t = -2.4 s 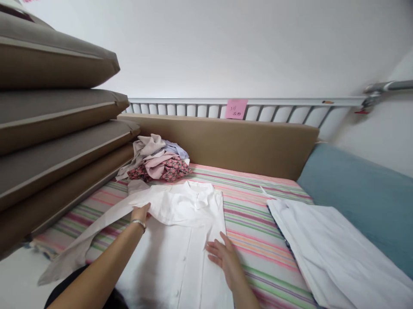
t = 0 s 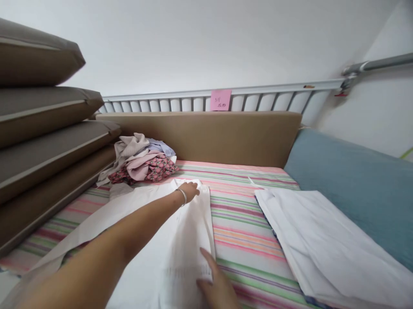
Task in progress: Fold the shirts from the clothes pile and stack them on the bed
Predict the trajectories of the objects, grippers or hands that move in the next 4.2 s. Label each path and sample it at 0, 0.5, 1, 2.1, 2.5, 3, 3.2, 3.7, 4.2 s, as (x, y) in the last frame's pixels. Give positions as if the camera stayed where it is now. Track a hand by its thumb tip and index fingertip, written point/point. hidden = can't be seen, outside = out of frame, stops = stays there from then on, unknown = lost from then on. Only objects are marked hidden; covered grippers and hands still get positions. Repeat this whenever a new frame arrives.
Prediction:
white long-sleeved shirt: (169, 245) (181, 238) (182, 240) (157, 260) (154, 260) (149, 256) (149, 256) (149, 256) (168, 258)
left hand: (192, 195)/(198, 196) (198, 190)/(199, 193) (203, 193)/(203, 190) outside outside (55, 301)/(53, 282) (33, 282)/(33, 269) (2, 283)/(22, 284) (82, 308)/(84, 298)

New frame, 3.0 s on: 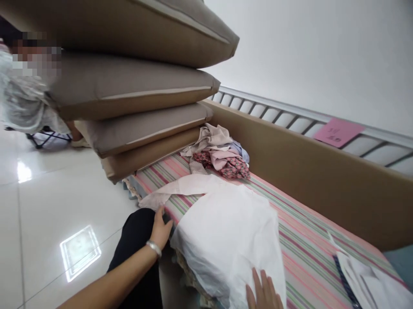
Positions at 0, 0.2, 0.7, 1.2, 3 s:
white long-sleeved shirt: (226, 233) (226, 233) (226, 233) (226, 241) (241, 247)
left hand: (170, 218)/(165, 205) (157, 198)/(154, 189) (186, 199)/(187, 205) (180, 233)/(178, 227) (217, 301)/(225, 284)

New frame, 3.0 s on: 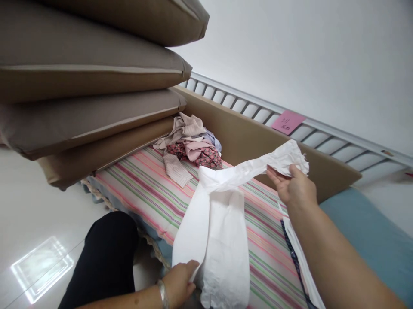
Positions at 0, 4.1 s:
left hand: (192, 289)/(200, 269) (180, 274)/(179, 269)
right hand: (289, 165)/(289, 161) (194, 279)/(192, 283)

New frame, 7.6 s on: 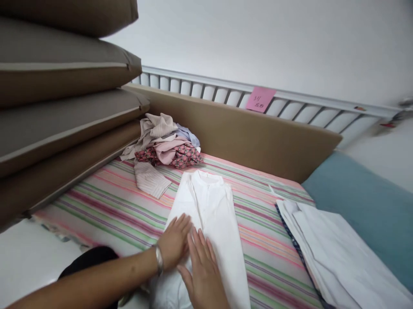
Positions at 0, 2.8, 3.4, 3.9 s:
white long-sleeved shirt: (203, 227) (200, 290) (201, 241) (201, 242)
left hand: (189, 237)/(194, 219) outside (176, 223)/(178, 221) (193, 256)/(197, 234)

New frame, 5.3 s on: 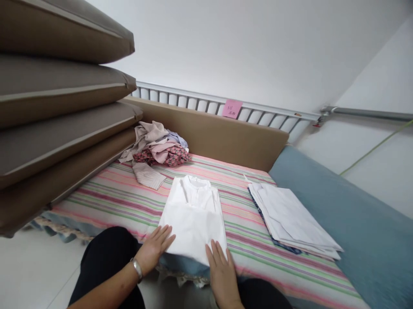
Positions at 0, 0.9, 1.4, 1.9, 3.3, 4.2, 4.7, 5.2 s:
white long-sleeved shirt: (194, 219) (195, 231) (194, 244) (197, 225) (199, 218) (200, 217) (200, 220) (199, 220)
left hand: (160, 241)/(177, 234) (152, 253)/(168, 247) (147, 276)/(163, 267) (162, 226)/(167, 227) unknown
right hand: (215, 260)/(206, 243) (241, 277)/(223, 261) unknown

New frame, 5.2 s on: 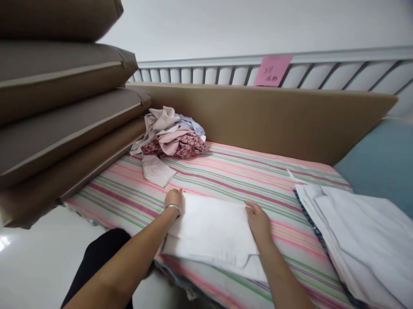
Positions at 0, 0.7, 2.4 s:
white long-sleeved shirt: (213, 232) (210, 231) (204, 231)
left hand: (184, 191)/(182, 193) (205, 224)/(202, 204) (157, 231)/(162, 217)
right hand: (248, 206)/(246, 201) (222, 224)/(226, 208) (218, 253)/(210, 240)

